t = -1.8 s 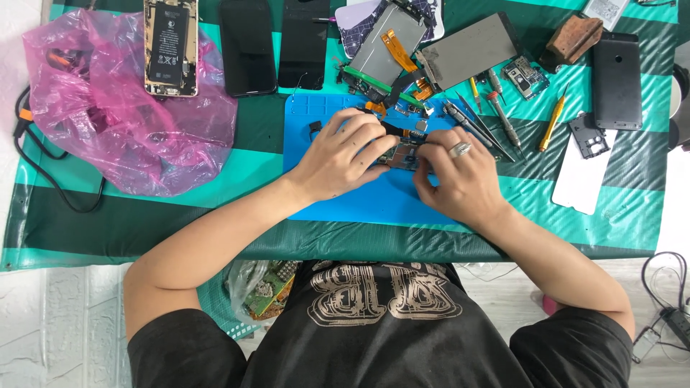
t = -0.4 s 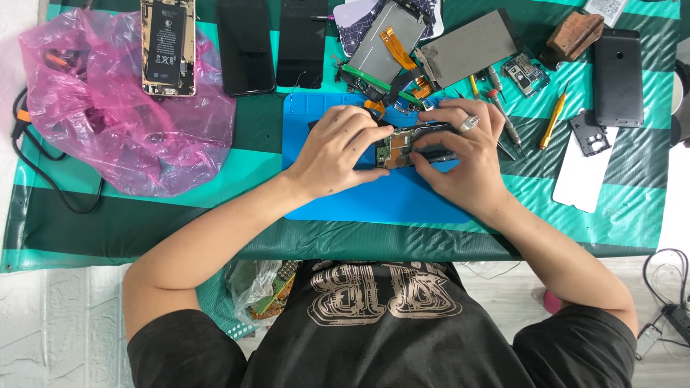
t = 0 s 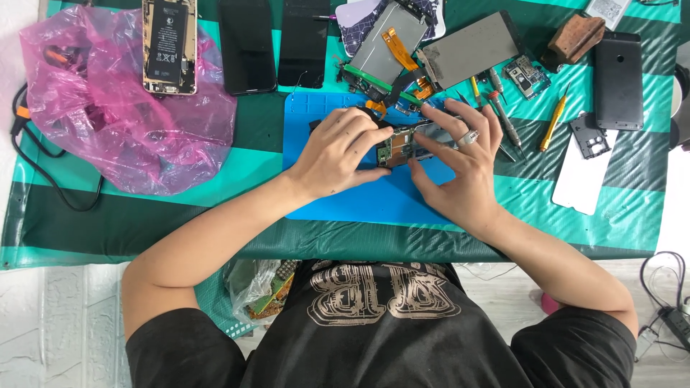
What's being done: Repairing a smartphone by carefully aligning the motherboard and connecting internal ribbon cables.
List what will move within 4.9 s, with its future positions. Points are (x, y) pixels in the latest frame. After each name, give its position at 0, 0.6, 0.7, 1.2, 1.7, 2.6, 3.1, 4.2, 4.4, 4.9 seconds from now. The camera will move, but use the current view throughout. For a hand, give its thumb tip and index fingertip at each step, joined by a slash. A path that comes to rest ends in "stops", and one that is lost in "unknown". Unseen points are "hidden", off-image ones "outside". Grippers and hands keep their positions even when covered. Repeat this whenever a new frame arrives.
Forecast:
left hand: (389, 161)/(393, 132) (390, 164)/(394, 131) (392, 165)/(394, 132) (391, 161)/(392, 127) (387, 150)/(401, 135) (383, 145)/(406, 131) (375, 143)/(402, 135) (367, 137)/(400, 129) stops
right hand: (412, 155)/(415, 141) (417, 158)/(416, 140) (418, 158)/(418, 141) (425, 148)/(432, 136) (423, 142)/(422, 123) (428, 137)/(432, 133) (424, 146)/(430, 145) (422, 141)/(426, 140) stops

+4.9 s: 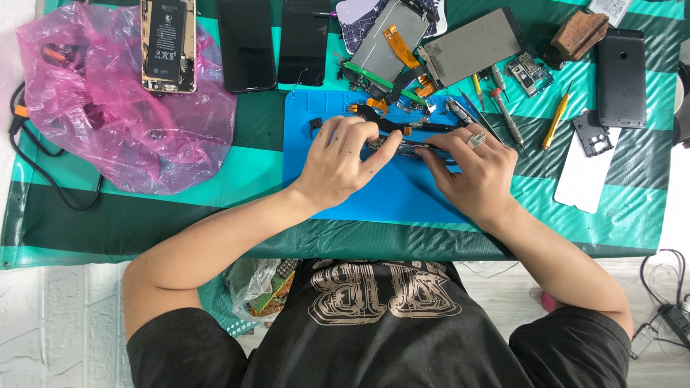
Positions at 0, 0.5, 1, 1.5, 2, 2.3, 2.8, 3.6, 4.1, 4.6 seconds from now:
left hand: (368, 135)/(402, 128) (366, 137)/(394, 137) (381, 138)/(393, 119) (398, 161)/(386, 116) (395, 173)/(387, 119) (398, 178)/(392, 131) (400, 179)/(393, 137) (395, 171)/(395, 124) stops
right hand: (421, 143)/(425, 142) (421, 146)/(425, 148) (427, 138)/(430, 138) (416, 156)/(415, 158) (414, 167)/(412, 170) (408, 168)/(410, 151) (402, 180)/(395, 152) (400, 174)/(396, 143) stops

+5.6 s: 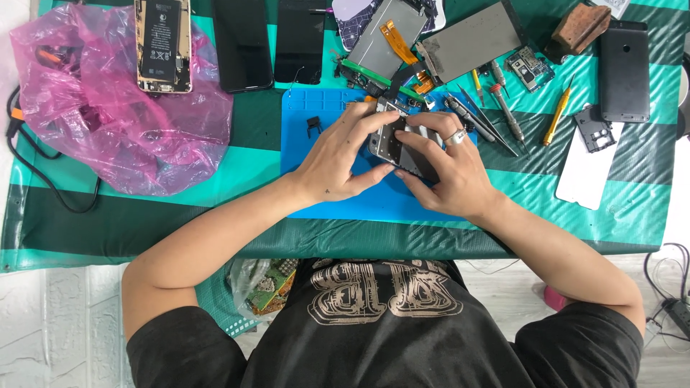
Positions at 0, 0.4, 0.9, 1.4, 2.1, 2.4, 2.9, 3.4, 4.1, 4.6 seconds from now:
left hand: (391, 164)/(400, 113) (396, 167)/(399, 116) (395, 168)/(399, 116) (395, 170)/(399, 115) (390, 164)/(393, 108) (392, 167)/(394, 108) (394, 165)/(393, 108) (391, 163)/(392, 109) (390, 162)/(391, 110) (381, 151)/(387, 93)
right hand: (397, 168)/(396, 135) (398, 171)/(398, 138) (398, 170)/(397, 139) (397, 172)/(396, 140) (397, 171)/(392, 135) (397, 171)/(393, 135) (400, 170)/(396, 134) (397, 170)/(395, 135) (397, 170)/(394, 137) (413, 168)/(413, 122)

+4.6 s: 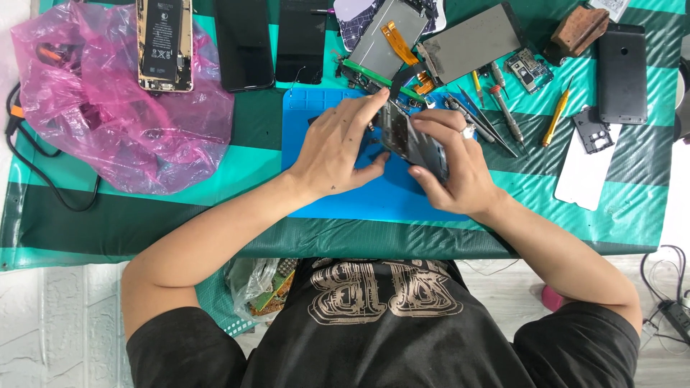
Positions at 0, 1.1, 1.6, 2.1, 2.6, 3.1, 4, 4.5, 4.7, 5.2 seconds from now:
opened smartphone chassis with green motherboard: (413, 143) (413, 140) (396, 121) (428, 86) (416, 97) (424, 96) (414, 95) (424, 97) (412, 106) (390, 129)
left hand: (382, 151)/(388, 94) (391, 153)/(393, 113) (368, 130)/(364, 92) (386, 145)/(398, 127) (395, 161)/(405, 118) (385, 144)/(401, 140) (391, 154)/(395, 104) (388, 153)/(394, 117) (395, 178)/(386, 108) (369, 121)/(375, 85)
right hand: (414, 169)/(414, 123) (421, 140)/(423, 106) (420, 146)/(416, 131) (433, 130)/(438, 112) (423, 144)/(429, 121) (429, 133)/(425, 125) (424, 142)/(424, 136) (429, 139)/(427, 135) (420, 149)/(421, 148) (431, 124)/(435, 116)

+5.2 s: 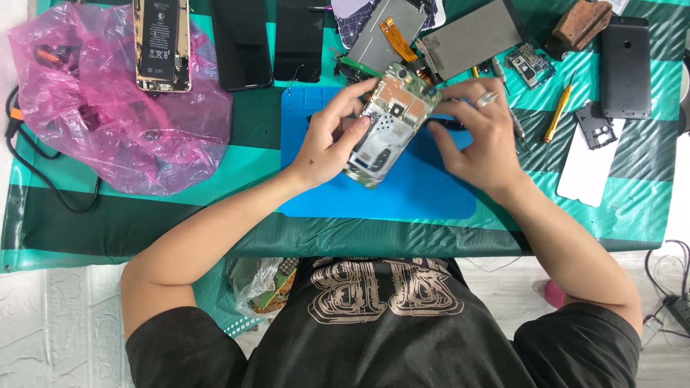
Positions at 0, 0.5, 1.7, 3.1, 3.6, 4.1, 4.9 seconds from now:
opened smartphone chassis with green motherboard: (388, 126) (369, 104) (352, 118) (383, 136) (383, 137) (388, 141) (390, 130)
left hand: (367, 119)/(373, 81) (353, 104)/(331, 51) (377, 130)/(346, 57) (392, 152)/(387, 109) (395, 152)/(395, 114) (398, 154)/(403, 121) (375, 140)/(374, 70)
right hand: (429, 120)/(434, 112) (420, 130)/(419, 114) (438, 123)/(422, 114) (418, 134)/(419, 137) (416, 137)/(420, 142) (409, 144)/(427, 153) (419, 134)/(446, 147)

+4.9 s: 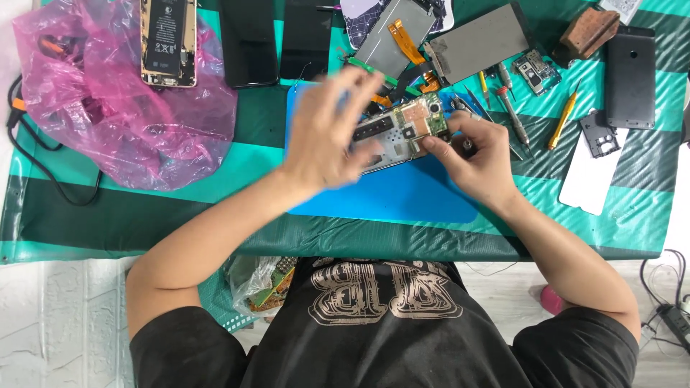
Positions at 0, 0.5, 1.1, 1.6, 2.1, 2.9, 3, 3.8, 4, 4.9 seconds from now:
opened smartphone chassis with green motherboard: (396, 134) (392, 137) (391, 137) (391, 138) (405, 140) (394, 160) (394, 163) (395, 166) (394, 166) (393, 173)
left hand: (381, 144)/(382, 74) (296, 30)/(269, 4) (279, 28)/(276, 17) (291, 33)/(278, 19) (396, 166)/(410, 98) (387, 160)/(425, 132) (387, 163)/(426, 138) (388, 166)/(427, 142) (386, 166)/(425, 143) (389, 176)/(426, 150)
right hand: (424, 139)/(452, 153) (426, 139)/(454, 152) (425, 137)/(457, 152) (426, 137)/(454, 152) (433, 139)/(442, 127) (448, 135)/(440, 120) (440, 136)/(436, 120) (431, 141)/(444, 147) (433, 141)/(442, 152) (424, 164)/(449, 154)

